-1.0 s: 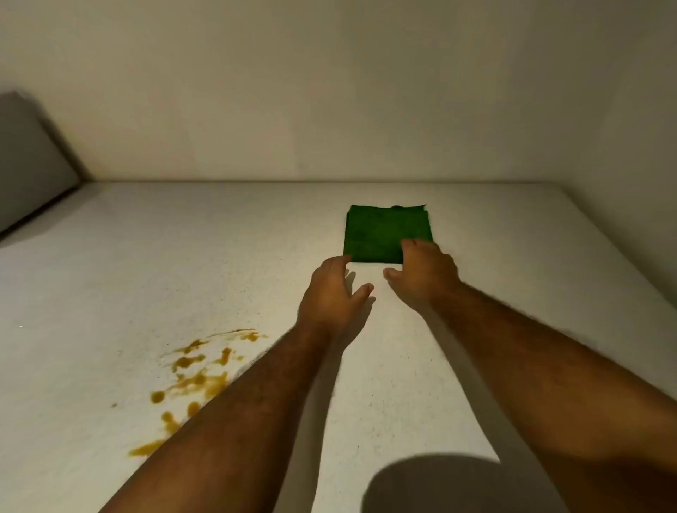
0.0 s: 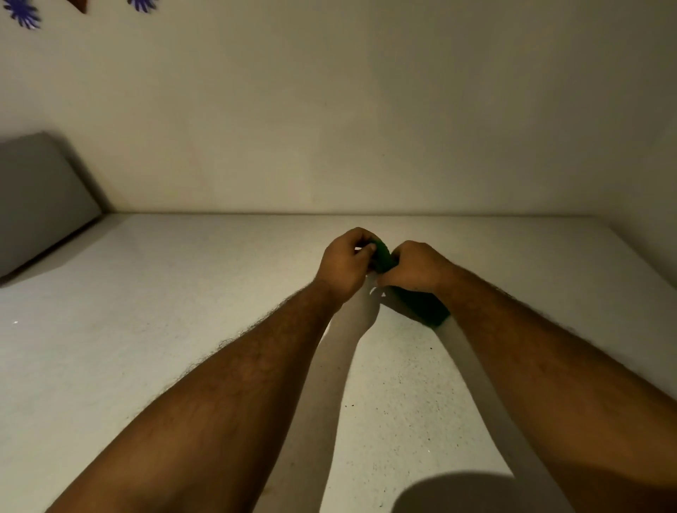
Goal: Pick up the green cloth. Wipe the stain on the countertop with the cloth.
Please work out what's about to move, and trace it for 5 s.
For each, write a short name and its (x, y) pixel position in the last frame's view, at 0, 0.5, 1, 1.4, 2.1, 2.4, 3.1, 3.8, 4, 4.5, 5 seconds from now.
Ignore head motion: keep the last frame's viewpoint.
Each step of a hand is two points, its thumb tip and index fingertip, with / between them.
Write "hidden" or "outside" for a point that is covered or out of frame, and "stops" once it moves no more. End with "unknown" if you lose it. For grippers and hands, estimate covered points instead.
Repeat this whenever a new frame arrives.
green cloth: (404, 288) (379, 264) (296, 323) (278, 337) outside outside (204, 507) outside (309, 500) outside (232, 497)
left hand: (365, 247)/(375, 247) (310, 280)/(311, 269) (202, 360)/(198, 340) (83, 405)/(85, 383) (58, 428)/(63, 401) (52, 428)/(60, 401) (51, 431)/(62, 396) (6, 434)/(26, 416) (14, 441)/(29, 417) (14, 443)/(36, 408) (23, 439)/(33, 409)
right hand: (376, 280)/(387, 268) (377, 240)/(376, 244) (260, 261)/(292, 275) (263, 275)/(278, 274) (129, 492)/(174, 476) (147, 457)/(183, 444) (178, 480)/(224, 425) outside/(121, 467) (261, 477)/(325, 413) outside/(114, 443) (177, 504)/(249, 417)

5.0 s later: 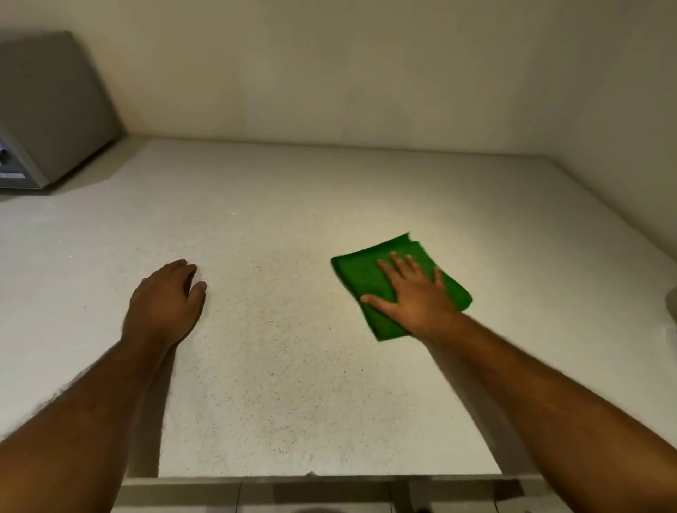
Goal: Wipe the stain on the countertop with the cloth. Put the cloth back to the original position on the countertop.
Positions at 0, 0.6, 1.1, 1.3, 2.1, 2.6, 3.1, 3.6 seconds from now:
green cloth: (400, 286) (301, 327) (360, 294) (319, 306) (348, 299) (433, 221) (455, 162) (436, 190)
left hand: (199, 285)/(189, 270) (195, 285)/(189, 272) (201, 286)/(193, 269) (201, 286)/(193, 269) (317, 285)/(316, 259) (408, 208)/(400, 180) (434, 146)/(428, 131) (416, 199)/(407, 188)
right hand: (362, 295)/(379, 258) (264, 357)/(277, 297) (310, 299)/(343, 265) (265, 314)/(306, 275) (370, 280)/(376, 272) (461, 212)/(465, 207) (482, 148)/(484, 145) (458, 196)/(459, 187)

